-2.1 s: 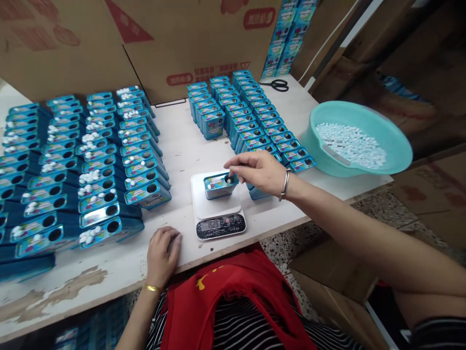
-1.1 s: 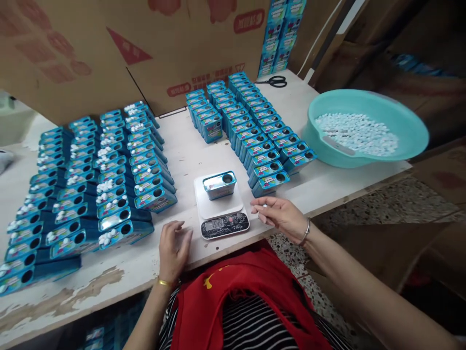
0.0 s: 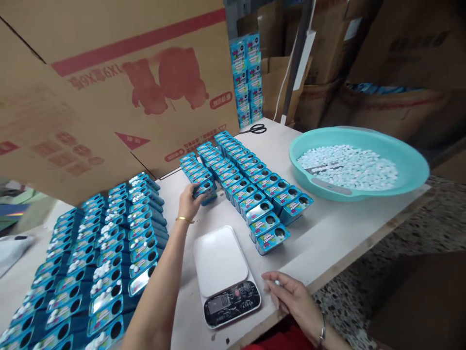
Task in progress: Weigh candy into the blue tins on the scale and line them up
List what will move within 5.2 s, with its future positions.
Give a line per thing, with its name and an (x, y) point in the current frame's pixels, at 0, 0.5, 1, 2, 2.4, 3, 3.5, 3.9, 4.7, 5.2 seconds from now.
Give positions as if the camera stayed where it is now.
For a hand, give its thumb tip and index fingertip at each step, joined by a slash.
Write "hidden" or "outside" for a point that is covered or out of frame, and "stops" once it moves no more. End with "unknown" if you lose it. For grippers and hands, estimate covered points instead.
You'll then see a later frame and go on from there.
blue candy tin: (205, 191) (217, 204) (216, 204) (212, 191) stops
blue candy tin: (144, 281) (144, 281) (144, 281) (144, 281) (154, 277) (220, 262) (217, 259) stops
handful of white candies: (277, 283) (275, 280) (275, 278) (279, 285) (280, 294) (286, 321) (275, 298) (232, 255) hidden hidden
left hand: (204, 194)/(199, 186) (210, 198)/(211, 196) (213, 195)/(211, 198) (205, 217)/(200, 204) (161, 290)/(159, 291) (229, 267)/(224, 252) (196, 326)/(195, 317) (197, 328)/(197, 318) unknown
right hand: (266, 279)/(261, 278) (266, 276)/(260, 276) (266, 275)/(259, 275) (269, 284)/(264, 280) (273, 293)/(267, 282) (284, 315)/(278, 307) (262, 303)/(262, 289) (219, 260)/(223, 255) (292, 168)/(294, 168) (331, 166)/(344, 177)

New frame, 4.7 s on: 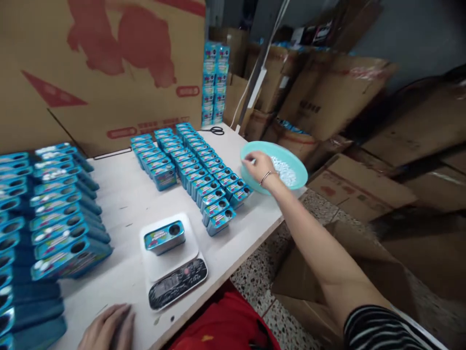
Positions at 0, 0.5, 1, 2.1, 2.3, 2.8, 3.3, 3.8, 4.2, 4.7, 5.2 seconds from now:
handful of white candies: hidden hidden (274, 172) (190, 224) (192, 223) (183, 224) (181, 225) (196, 221) (180, 227) (182, 228) (230, 260)
right hand: (242, 166)/(243, 167) (264, 171)/(270, 180) (267, 169)/(269, 173) (179, 221)/(188, 222) (185, 228)/(188, 223) (175, 229)/(173, 231) (174, 226)/(174, 228) (188, 221)/(187, 217) (174, 233)/(166, 231) (177, 232)/(169, 226) (223, 254)/(225, 248)

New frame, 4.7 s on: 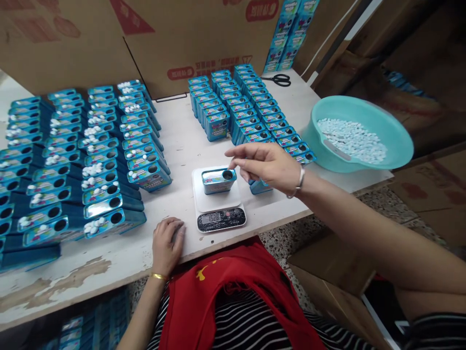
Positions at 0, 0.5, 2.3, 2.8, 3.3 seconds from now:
blue candy tin: (149, 175) (149, 175) (189, 183) (181, 190) (181, 190)
handful of white candies: (239, 163) (269, 211) (217, 196) (241, 225) (221, 209)
left hand: (183, 228)/(184, 225) (184, 227)/(184, 224) (189, 187)/(185, 189) (160, 226)/(156, 217) (159, 233)/(154, 214)
right hand: (234, 165)/(226, 159) (264, 204)/(265, 200) (210, 198)/(209, 199) (238, 227)/(239, 221) (209, 210)/(215, 208)

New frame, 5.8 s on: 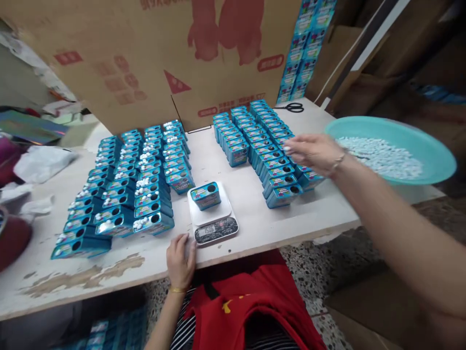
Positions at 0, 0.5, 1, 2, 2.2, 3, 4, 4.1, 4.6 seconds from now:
blue candy tin: (205, 195) (205, 195) (205, 195) (205, 195) (205, 195) (205, 195) (214, 181) (225, 166) (239, 161)
handful of white candies: hidden (209, 186) (217, 180) (211, 185) (211, 186) (249, 207) (247, 221) stops
left hand: (193, 244)/(189, 235) (191, 247)/(189, 241) (193, 247)/(192, 242) (194, 246)/(193, 242) (194, 246)/(193, 243) (191, 246)/(191, 240) (216, 184)/(214, 174) (224, 171)/(223, 162) (214, 163)/(210, 152)

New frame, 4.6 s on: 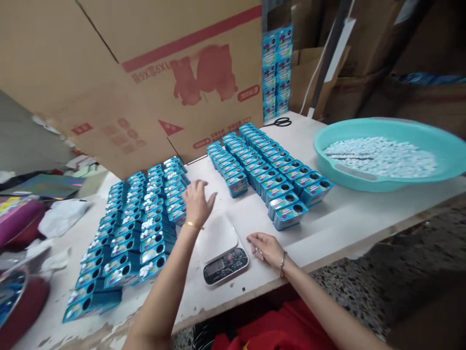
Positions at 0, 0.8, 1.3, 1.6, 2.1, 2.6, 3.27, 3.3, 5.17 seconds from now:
blue candy tin: (178, 214) (217, 230) (212, 232) stops
handful of white candies: (257, 251) (270, 260) (278, 280) (240, 228) (216, 219) (213, 220) (230, 214) (231, 214) (388, 162)
left hand: (213, 194)/(208, 184) (218, 232)/(216, 230) (200, 277)/(199, 272) (203, 291)/(204, 287) stops
right hand: (246, 236)/(248, 241) (263, 249)/(261, 248) (262, 268)/(264, 268) (227, 232)/(235, 232) (210, 226)/(211, 224) (208, 226)/(207, 222) (221, 205)/(221, 209) (223, 208)/(223, 210) (367, 141)/(382, 153)

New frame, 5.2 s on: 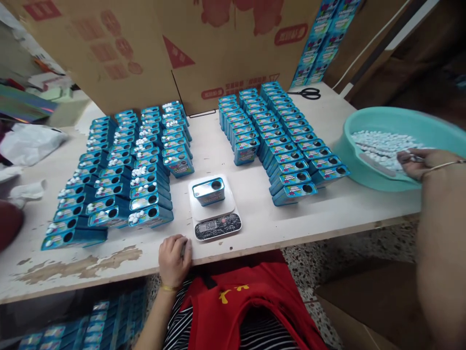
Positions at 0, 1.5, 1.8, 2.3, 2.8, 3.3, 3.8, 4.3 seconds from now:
blue candy tin: (209, 192) (209, 192) (209, 192) (209, 192) (209, 192) (219, 177) (247, 158) (247, 158)
handful of white candies: (413, 158) (216, 179) (217, 180) hidden hidden hidden hidden hidden
left hand: (189, 243)/(189, 242) (189, 245)/(188, 244) (189, 245)/(188, 244) (189, 245)/(188, 244) (189, 246)/(188, 246) (222, 184)/(220, 170) (237, 159)/(232, 141) (188, 164)/(187, 165)
right hand: (403, 131)/(415, 146) (211, 183)/(212, 184) (212, 186)/(213, 185) (221, 177)/(222, 176) (222, 178)/(226, 177) (244, 210)/(244, 214) stops

